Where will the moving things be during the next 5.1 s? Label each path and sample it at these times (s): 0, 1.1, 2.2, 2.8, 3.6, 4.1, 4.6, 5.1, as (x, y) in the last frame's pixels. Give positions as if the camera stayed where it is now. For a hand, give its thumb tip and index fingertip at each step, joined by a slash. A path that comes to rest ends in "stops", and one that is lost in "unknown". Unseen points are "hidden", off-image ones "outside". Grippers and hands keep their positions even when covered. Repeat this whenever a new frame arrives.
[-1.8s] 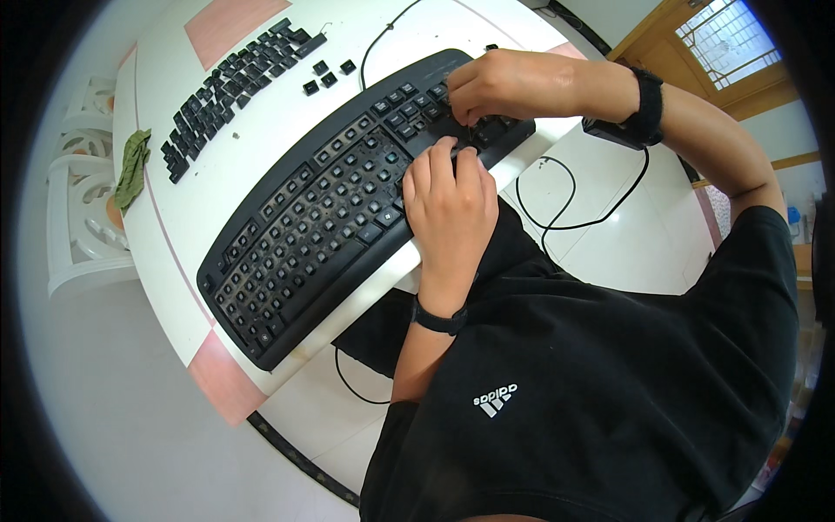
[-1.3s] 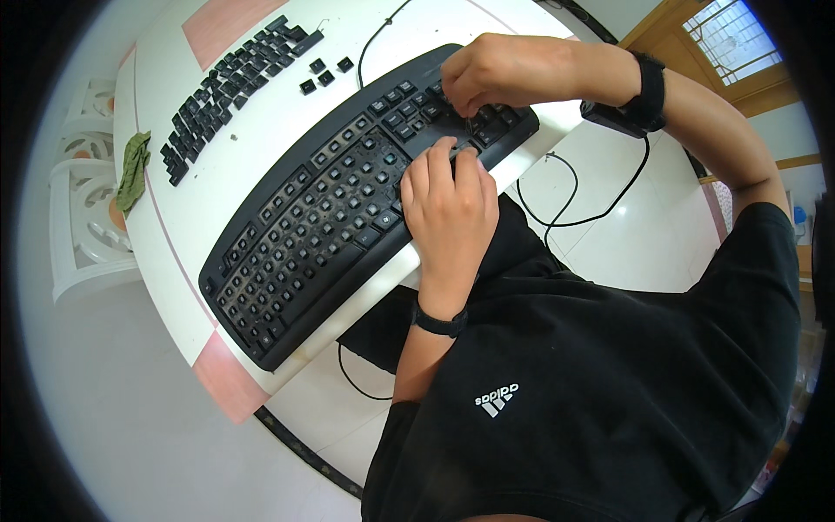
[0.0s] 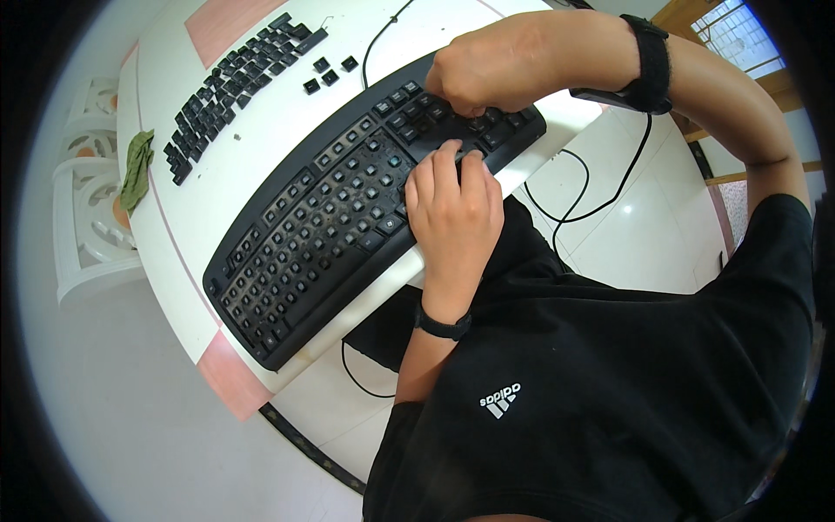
left hand: (476, 168)/(475, 156) (477, 169)/(474, 158) (468, 176)/(471, 160) (468, 168)/(466, 154) (469, 170)/(470, 152) (525, 137)/(463, 103) (525, 129)/(454, 100) (522, 124)/(459, 98)
right hand: (486, 95)/(487, 99) (475, 105)/(476, 90) (480, 98)/(469, 94) (475, 108)/(470, 96) (476, 109)/(493, 96) (464, 99)/(479, 93) (465, 101)/(479, 94) (470, 97)/(482, 88)

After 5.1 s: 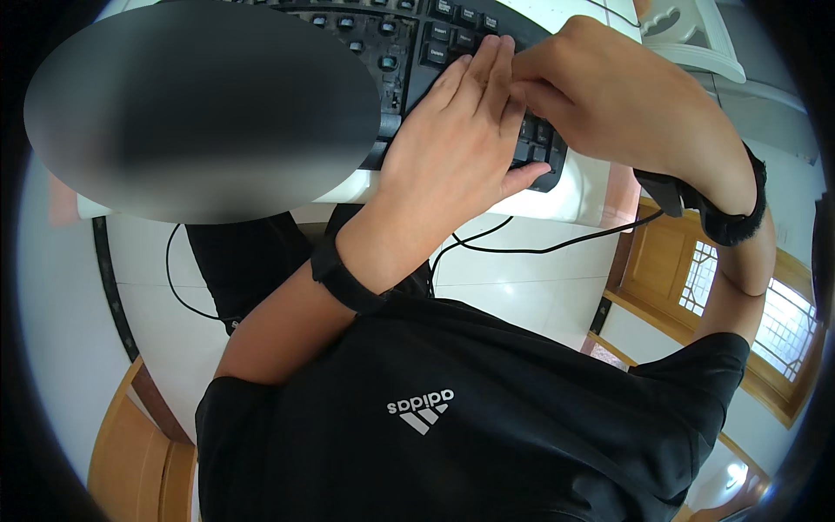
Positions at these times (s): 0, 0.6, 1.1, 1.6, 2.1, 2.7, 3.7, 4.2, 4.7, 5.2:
thin metal prying tool: hidden (518, 104) (623, 77) (614, 109) (604, 141) hidden hidden hidden hidden hidden
black keycap: hidden hidden (529, 101) (529, 101) (529, 101) (532, 120) (502, 130) (642, 154) (606, 135) hidden
left hand: (532, 160)/(510, 81) (539, 152)/(537, 88) (465, 122)/(489, 81) (294, 87)/(317, 48) (238, 82)/(258, 52) (308, 124)/(345, 80) (464, 116)/(483, 96) (236, 8)/outside (225, 65)/(244, 39) (217, 63)/(235, 42)
right hand: (532, 87)/(548, 94) (542, 85)/(557, 93) (633, 98)/(625, 105) (605, 164)/(607, 157) (600, 162)/(623, 142) (517, 137)/(543, 112) (475, 158)/(537, 84) (624, 159)/(645, 143) (595, 143)/(607, 126) (522, 112)/(529, 101)

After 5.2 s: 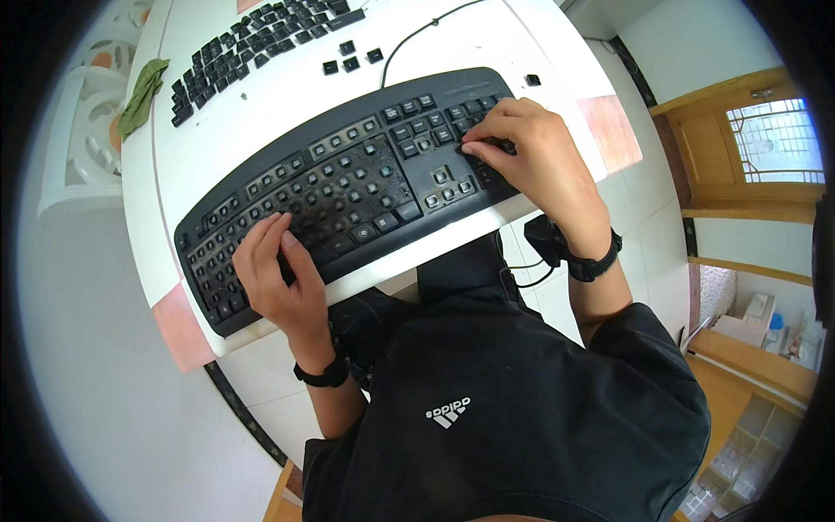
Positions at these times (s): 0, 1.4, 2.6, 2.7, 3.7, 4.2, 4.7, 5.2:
left hand: (280, 233)/(282, 217) (453, 210)/(455, 182) (435, 213)/(434, 189) (433, 213)/(432, 189) (460, 207)/(452, 170) stops
right hand: (476, 149)/(476, 137) (478, 181)/(479, 150) (548, 134)/(553, 103) (534, 139)/(537, 110) (469, 168)/(483, 152) (469, 153)/(472, 138) (459, 149)/(470, 138) (506, 152)/(506, 136)

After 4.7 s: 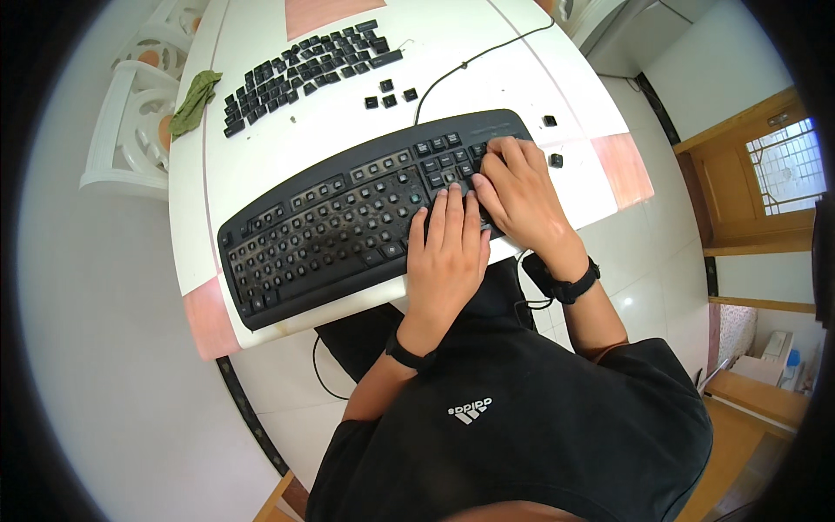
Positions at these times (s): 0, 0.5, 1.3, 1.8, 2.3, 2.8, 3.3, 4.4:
black keycap: hidden (509, 177) (561, 77) (451, 37) (446, 35) (450, 37) stops
left hand: (480, 234)/(470, 197) (479, 233)/(472, 198) (368, 255)/(359, 226) (335, 257)/(329, 237) (339, 250)/(334, 231) stops
right hand: (479, 182)/(489, 173) (519, 187)/(520, 172) (565, 88)/(567, 66) (449, 47)/(449, 36) (512, 45)/(504, 37) (445, 35)/(447, 32) (486, 23)/(483, 19) (455, 37)/(450, 29)

